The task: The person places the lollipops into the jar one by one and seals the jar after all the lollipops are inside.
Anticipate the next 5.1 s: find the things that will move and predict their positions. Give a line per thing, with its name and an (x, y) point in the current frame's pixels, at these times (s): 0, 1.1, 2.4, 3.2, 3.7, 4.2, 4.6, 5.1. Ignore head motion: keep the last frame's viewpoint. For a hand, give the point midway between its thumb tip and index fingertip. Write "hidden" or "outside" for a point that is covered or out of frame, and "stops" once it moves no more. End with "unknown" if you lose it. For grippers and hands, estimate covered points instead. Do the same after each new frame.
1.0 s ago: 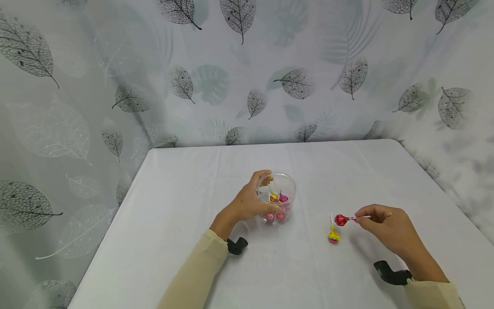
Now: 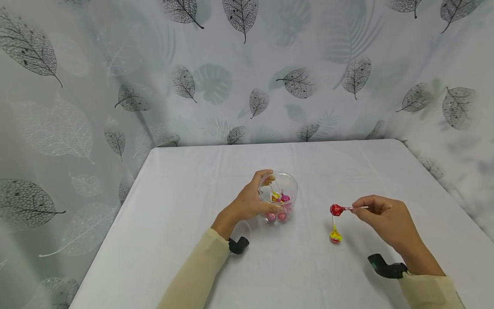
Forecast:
red lollipop: (337, 209) (324, 196) (304, 187) (273, 198) hidden hidden hidden hidden
yellow lollipop: (336, 237) (336, 237) (336, 237) (336, 237) (336, 237) (336, 237) (335, 237) (329, 228)
right hand: (356, 207) (345, 193) (322, 183) (307, 181) (322, 192) (334, 210) (335, 218) (333, 212)

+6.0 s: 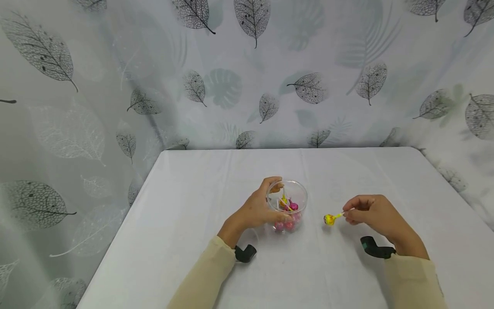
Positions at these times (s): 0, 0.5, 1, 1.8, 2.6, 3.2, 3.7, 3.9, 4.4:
yellow lollipop: (330, 220) (327, 206) (324, 194) (312, 188) (304, 188) (298, 193) (295, 196) (294, 197) (287, 222)
right hand: (348, 212) (348, 201) (344, 190) (334, 184) (328, 185) (321, 188) (314, 191) (313, 191) (309, 185)

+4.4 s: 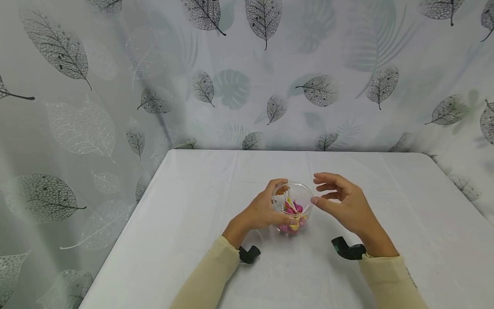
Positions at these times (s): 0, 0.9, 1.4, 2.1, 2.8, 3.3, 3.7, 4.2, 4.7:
clear round jar lid: (249, 240) (249, 240) (245, 244) (250, 219) (242, 191) (259, 186) (278, 190) (291, 194) (293, 198)
left hand: (295, 200) (267, 230) (259, 240) (266, 215) (255, 186) (259, 185) (277, 196) (287, 197) (291, 201)
right hand: (316, 188) (307, 189) (304, 192) (303, 195) (303, 196) (303, 198) (303, 198) (305, 198) (307, 200)

